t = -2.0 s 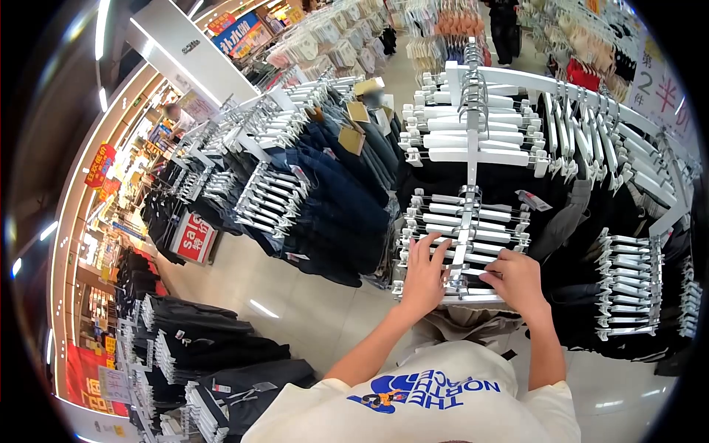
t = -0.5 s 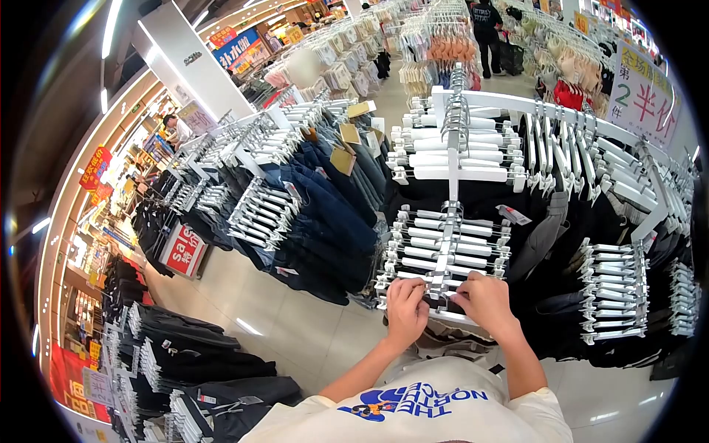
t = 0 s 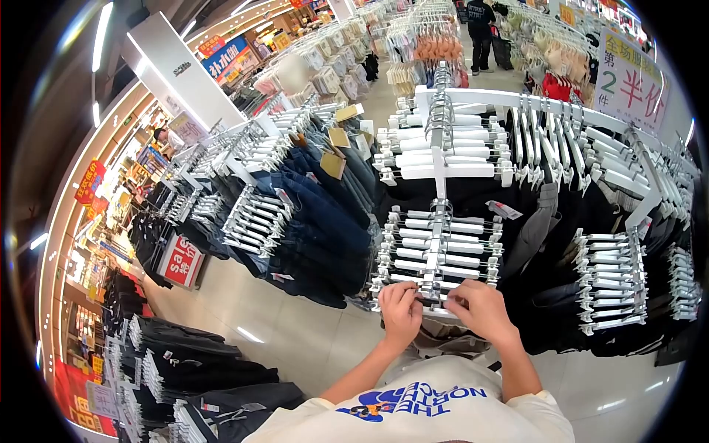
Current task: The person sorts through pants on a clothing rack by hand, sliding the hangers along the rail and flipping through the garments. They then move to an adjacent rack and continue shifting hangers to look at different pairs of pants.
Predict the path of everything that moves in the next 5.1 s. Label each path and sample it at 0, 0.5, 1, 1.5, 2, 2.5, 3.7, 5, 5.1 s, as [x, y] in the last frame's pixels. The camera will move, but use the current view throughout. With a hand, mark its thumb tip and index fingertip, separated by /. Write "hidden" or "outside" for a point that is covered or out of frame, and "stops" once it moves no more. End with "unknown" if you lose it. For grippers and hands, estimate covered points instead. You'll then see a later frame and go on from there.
left hand: [416, 303]/[417, 295] [417, 297]/[416, 291] [417, 291]/[417, 282] [416, 293]/[416, 283] [416, 295]/[415, 285] [416, 298]/[416, 296] [423, 272]/[423, 250] [430, 239]/[429, 217] [429, 239]/[430, 218]
right hand: [447, 307]/[453, 298] [446, 312]/[448, 305] [446, 305]/[447, 300] [445, 309]/[448, 303] [452, 316]/[450, 307] [473, 325]/[466, 310] [479, 290]/[480, 283] [467, 254]/[472, 232] [467, 254]/[472, 232]

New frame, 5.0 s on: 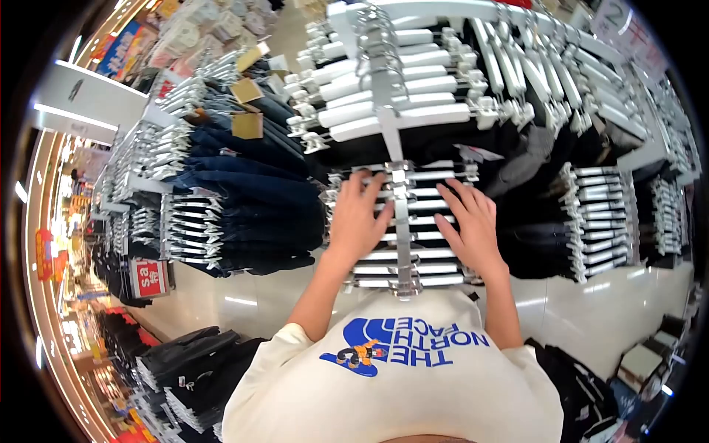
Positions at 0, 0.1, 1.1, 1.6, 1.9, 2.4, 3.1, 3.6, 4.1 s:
left hand: [390, 206]/[383, 177] [389, 206]/[384, 178] [389, 208]/[380, 177] [388, 207]/[384, 179] [386, 209]/[384, 181] [362, 223]/[362, 203] [564, 289]/[583, 270] [590, 215]/[593, 194] [595, 210]/[591, 185]
right hand: [441, 219]/[444, 189] [441, 218]/[444, 189] [441, 219]/[444, 189] [442, 222]/[448, 193] [442, 223]/[444, 193] [478, 235]/[478, 208] [606, 256]/[613, 243] [597, 261]/[604, 245] [601, 270]/[607, 259]

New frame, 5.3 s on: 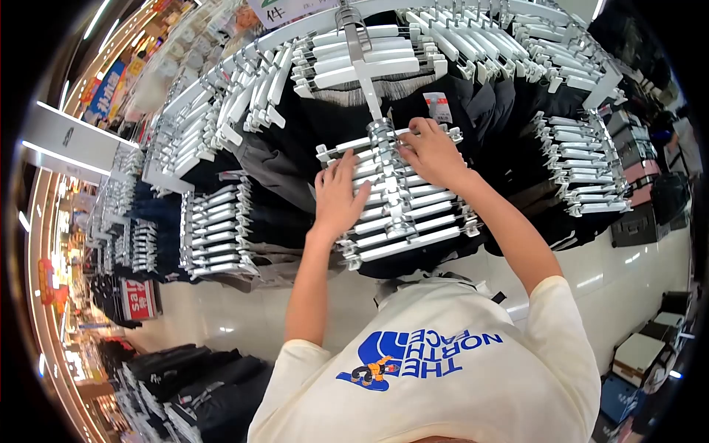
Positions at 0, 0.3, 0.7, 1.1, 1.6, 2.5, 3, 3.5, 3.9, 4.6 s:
left hand: [366, 185]/[356, 159] [364, 179]/[360, 152] [366, 164]/[361, 146] [372, 163]/[361, 147] [371, 159]/[357, 148] stops

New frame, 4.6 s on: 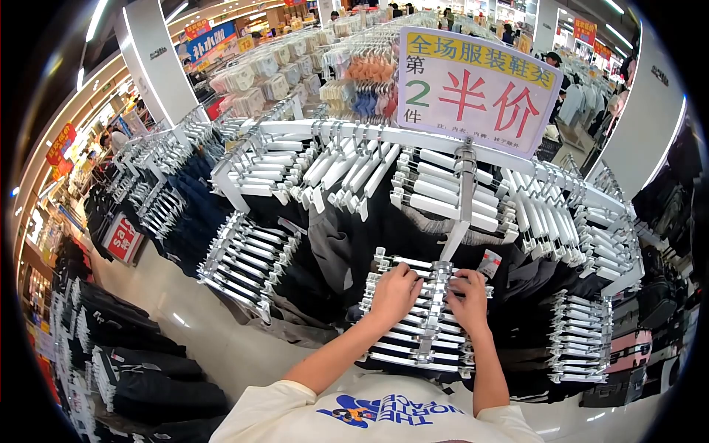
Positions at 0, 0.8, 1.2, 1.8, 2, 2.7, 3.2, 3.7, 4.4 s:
right hand: [446, 293]/[450, 285] [447, 288]/[453, 280] [444, 289]/[452, 283] [504, 315]/[502, 309] [496, 340]/[494, 336] [471, 388]/[470, 387] [460, 388]/[460, 384] [464, 385]/[463, 380] [467, 390]/[467, 384]

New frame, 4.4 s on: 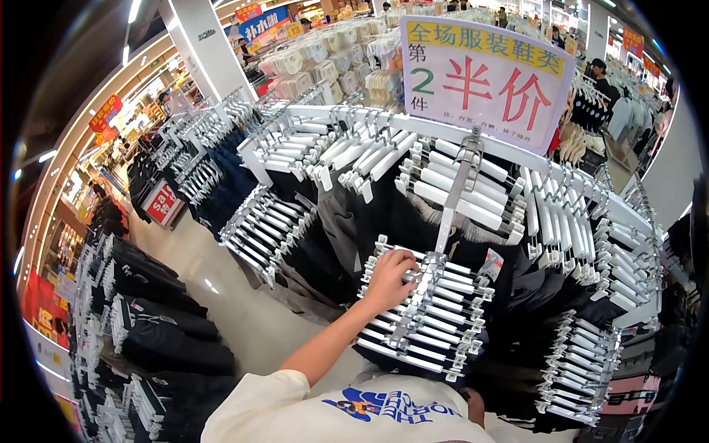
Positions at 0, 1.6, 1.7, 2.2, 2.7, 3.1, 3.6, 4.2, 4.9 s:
bunch of white clip hangers with black pants: [421, 307] [414, 307] [411, 307] [411, 306] [408, 304] [405, 306] [409, 308] [414, 308] [416, 302]
left hand: [414, 281]/[415, 271] [402, 261]/[401, 248] [402, 265]/[396, 250] [410, 271]/[403, 255] [409, 273]/[403, 257] [408, 271]/[402, 255] [400, 259]/[402, 254] [411, 274]/[403, 259] [405, 295]/[412, 285]
right hand: [456, 397]/[457, 391] [469, 382]/[464, 381] [470, 384]/[464, 381] [477, 394]/[473, 387] [473, 392]/[467, 385] [464, 371]/[457, 371] [454, 379]/[449, 382] [467, 373]/[464, 373] [433, 321]/[439, 309]

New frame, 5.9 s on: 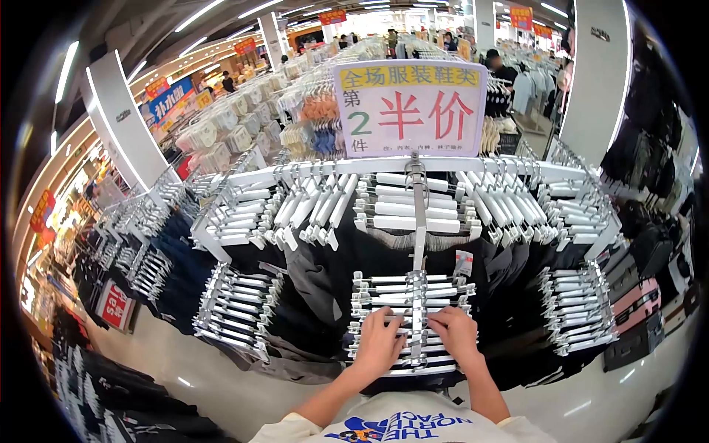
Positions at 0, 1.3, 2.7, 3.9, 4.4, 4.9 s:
left hand: [402, 336]/[402, 321] [403, 345]/[402, 341] [400, 344]/[396, 326] [394, 341]/[391, 323] [395, 344]/[391, 327] [405, 360]/[395, 345]
right hand: [429, 323]/[430, 317] [426, 331]/[430, 325] [432, 351]/[431, 336] [430, 359]/[431, 341] [429, 360]/[432, 343] [429, 362]/[435, 347]

